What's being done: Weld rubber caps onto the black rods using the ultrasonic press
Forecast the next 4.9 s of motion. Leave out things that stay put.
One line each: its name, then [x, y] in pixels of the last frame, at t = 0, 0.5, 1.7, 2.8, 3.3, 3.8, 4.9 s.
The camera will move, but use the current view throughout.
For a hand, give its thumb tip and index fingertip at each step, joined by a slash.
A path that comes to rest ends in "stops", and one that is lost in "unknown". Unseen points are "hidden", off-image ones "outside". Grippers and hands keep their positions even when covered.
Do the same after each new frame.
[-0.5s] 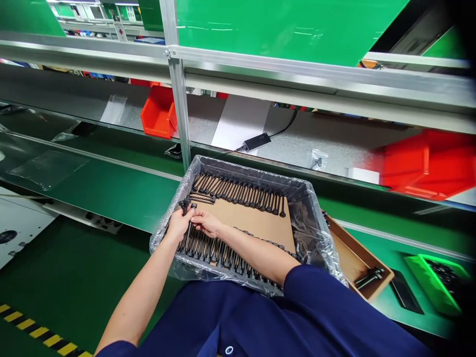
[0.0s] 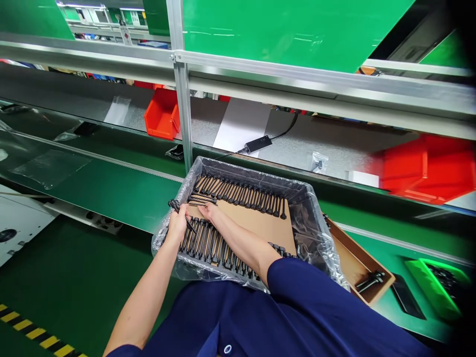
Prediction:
bunch of black rods: hidden hidden hidden [348, 222] [338, 224] [332, 225] [314, 210]
black rod: hidden hidden [200, 214] [204, 205] stops
left hand: [186, 202]/[189, 206] [192, 204]/[196, 208] [199, 217]/[199, 213] unknown
right hand: [203, 198]/[200, 200] [189, 215]/[192, 218] [205, 210]/[204, 206] [261, 205]/[261, 205] unknown

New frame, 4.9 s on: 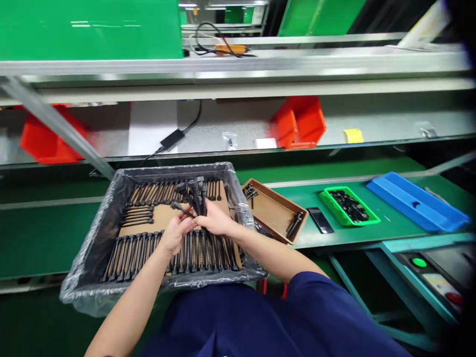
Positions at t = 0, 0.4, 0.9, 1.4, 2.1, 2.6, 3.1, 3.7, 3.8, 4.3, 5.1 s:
bunch of black rods: [193, 199] [123, 224] [86, 227] [56, 233] [66, 228] [91, 224] [76, 226] [101, 224] [112, 223] [112, 220] [128, 221]
black rod: hidden hidden [140, 212] [134, 226] [129, 227] hidden hidden hidden hidden hidden hidden
black rod: hidden hidden hidden hidden hidden [129, 213] [136, 231] hidden hidden hidden hidden
black rod: hidden hidden hidden hidden hidden hidden hidden [125, 222] [134, 219] [170, 209] [172, 208]
left hand: [191, 218]/[193, 209] [146, 224]/[149, 218] [112, 216]/[113, 215] [83, 217]/[85, 218] [92, 216]/[95, 217] [117, 218]/[115, 217] [103, 218]/[101, 216] [127, 224]/[125, 219] [136, 226]/[134, 220] [136, 221]/[134, 220] [149, 222]/[146, 219]
right hand: [197, 220]/[193, 210] [145, 234]/[142, 225] [137, 211]/[146, 206] [132, 222]/[135, 221] [129, 229]/[132, 227] [128, 205]/[138, 205] [139, 228]/[142, 225] [131, 220]/[134, 224] [132, 216]/[136, 222] [172, 210]/[171, 212] [160, 212]/[161, 215]

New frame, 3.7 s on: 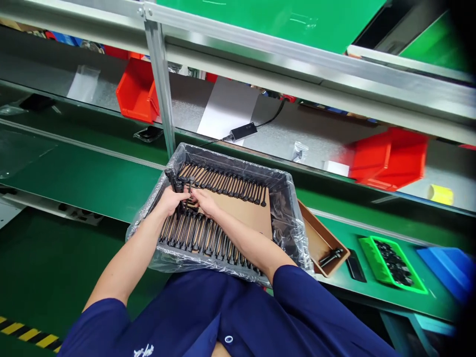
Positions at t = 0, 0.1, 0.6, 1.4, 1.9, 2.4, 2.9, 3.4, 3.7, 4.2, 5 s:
bunch of black rods: [178, 187] [188, 190] [185, 188] [193, 194] [191, 191] [183, 184] [185, 186] [185, 190] [188, 188] [197, 191] [195, 191]
black rod: [188, 192] [198, 193] [217, 195] [220, 194] [220, 194] [220, 194] [220, 194] hidden hidden hidden hidden
black rod: hidden hidden hidden [209, 204] [216, 196] [218, 197] [218, 197] hidden hidden hidden hidden
black rod: hidden hidden hidden hidden hidden hidden [212, 214] [216, 195] [215, 198] hidden hidden
black rod: hidden hidden hidden hidden hidden hidden hidden hidden hidden [206, 196] [217, 198]
left hand: [193, 196]/[189, 190] [201, 200]/[198, 194] [201, 196]/[196, 194] [209, 201]/[202, 197] [205, 195]/[198, 192] [201, 191]/[195, 189] [200, 190]/[195, 189] [200, 193]/[195, 190] [200, 196]/[196, 193] [209, 200]/[203, 198] [208, 200]/[201, 198]
right hand: [190, 192]/[189, 197] [194, 189]/[193, 196] [219, 196]/[216, 198] [212, 194]/[214, 197] [222, 194]/[218, 195] [209, 200]/[208, 201] [220, 208]/[222, 214] [220, 199]/[218, 198] [211, 199]/[210, 200] [208, 191]/[208, 194] [212, 200]/[209, 201]

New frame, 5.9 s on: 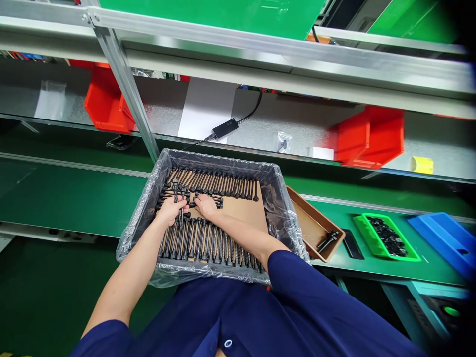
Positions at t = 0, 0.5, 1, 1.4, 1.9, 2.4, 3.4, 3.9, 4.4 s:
bunch of black rods: [178, 197] [183, 196] [184, 193] [193, 203] [189, 197] [186, 193] hidden hidden hidden
bunch of black rods: hidden hidden hidden hidden hidden hidden [298, 198] [285, 196] hidden
left hand: [190, 201]/[187, 199] [195, 203]/[190, 203] [192, 198]/[189, 204] [202, 206]/[198, 216] [196, 199]/[195, 206] [182, 196]/[188, 202] [210, 211]/[207, 213] [209, 220]/[202, 219] [200, 223]/[196, 224]
right hand: [197, 207]/[196, 205] [206, 200]/[207, 202] [214, 211]/[210, 208] [197, 203]/[197, 207] [197, 194]/[198, 200] [200, 215]/[199, 215] [323, 221]/[319, 224] [276, 197]/[294, 200] unknown

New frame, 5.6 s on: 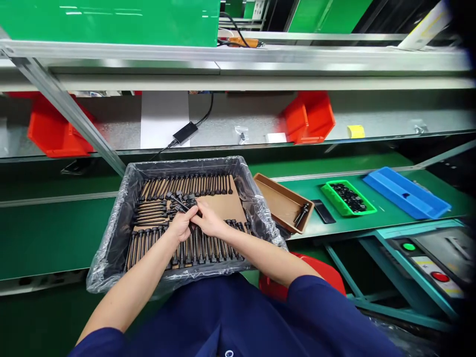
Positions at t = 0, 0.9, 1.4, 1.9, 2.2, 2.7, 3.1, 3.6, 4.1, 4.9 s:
bunch of black rods: [184, 205] [180, 210] [164, 201] [184, 203] [191, 207] [189, 203] [185, 202] [187, 203] [185, 203] [192, 204]
black rod: hidden [193, 205] [215, 201] [216, 197] [218, 195] [218, 195] [218, 195] [218, 195] [218, 195] hidden
black rod: hidden hidden hidden hidden [202, 212] [213, 205] [214, 201] [215, 200] [216, 200] hidden
black rod: hidden hidden hidden hidden hidden hidden hidden [201, 203] [220, 204] [219, 199]
left hand: [198, 206]/[200, 202] [193, 209]/[193, 208] [180, 203]/[176, 199] [200, 203]/[194, 200] [207, 211]/[205, 204] [203, 211]/[200, 207] [200, 207]/[195, 205] [205, 207]/[200, 205] [198, 204]/[194, 205] [206, 202]/[205, 201]
right hand: [189, 216]/[187, 209] [188, 209]/[193, 211] [220, 191]/[219, 194] [214, 191]/[213, 193] [199, 208]/[197, 207] [211, 200]/[211, 201] [214, 201]/[212, 203] [201, 202]/[201, 208] [225, 201]/[223, 201] [200, 209]/[201, 209]

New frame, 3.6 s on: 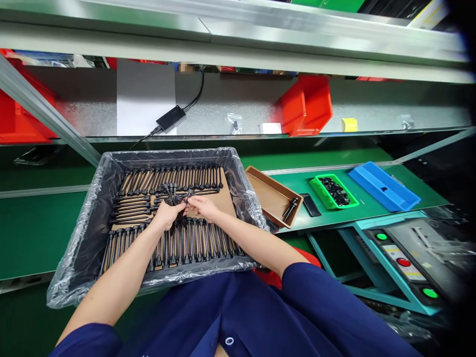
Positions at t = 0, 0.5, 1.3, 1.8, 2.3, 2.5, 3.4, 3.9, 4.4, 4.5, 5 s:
bunch of black rods: [172, 200] [169, 199] [176, 202] [172, 200] [180, 200] [186, 199] [182, 202] [173, 195] [180, 202] [182, 203] [175, 199]
black rod: [187, 200] [209, 200] [206, 196] hidden hidden hidden hidden hidden hidden hidden hidden
black rod: hidden hidden [187, 203] [203, 200] hidden hidden hidden hidden hidden hidden hidden
black rod: hidden hidden hidden hidden [188, 210] [193, 197] hidden hidden hidden hidden hidden
black rod: hidden hidden hidden hidden hidden hidden [190, 201] [201, 207] hidden hidden hidden
black rod: hidden hidden hidden hidden hidden hidden hidden hidden [193, 200] [193, 201] [202, 205]
left hand: [191, 204]/[186, 202] [184, 201]/[179, 203] [192, 200]/[191, 198] [186, 199]/[184, 198] [194, 207]/[191, 206] [196, 210]/[192, 209] [193, 205]/[190, 206] [181, 195]/[180, 203] [192, 207]/[188, 207] [192, 207]/[189, 209] [186, 197]/[185, 200]
right hand: [187, 199]/[188, 205] [214, 196]/[212, 196] [185, 207]/[187, 207] [203, 201]/[203, 202] [187, 202]/[187, 206] [188, 202]/[191, 203] [197, 200]/[196, 201] [205, 203]/[204, 206] [191, 205]/[189, 204] [189, 201]/[189, 201] [213, 202]/[210, 202]

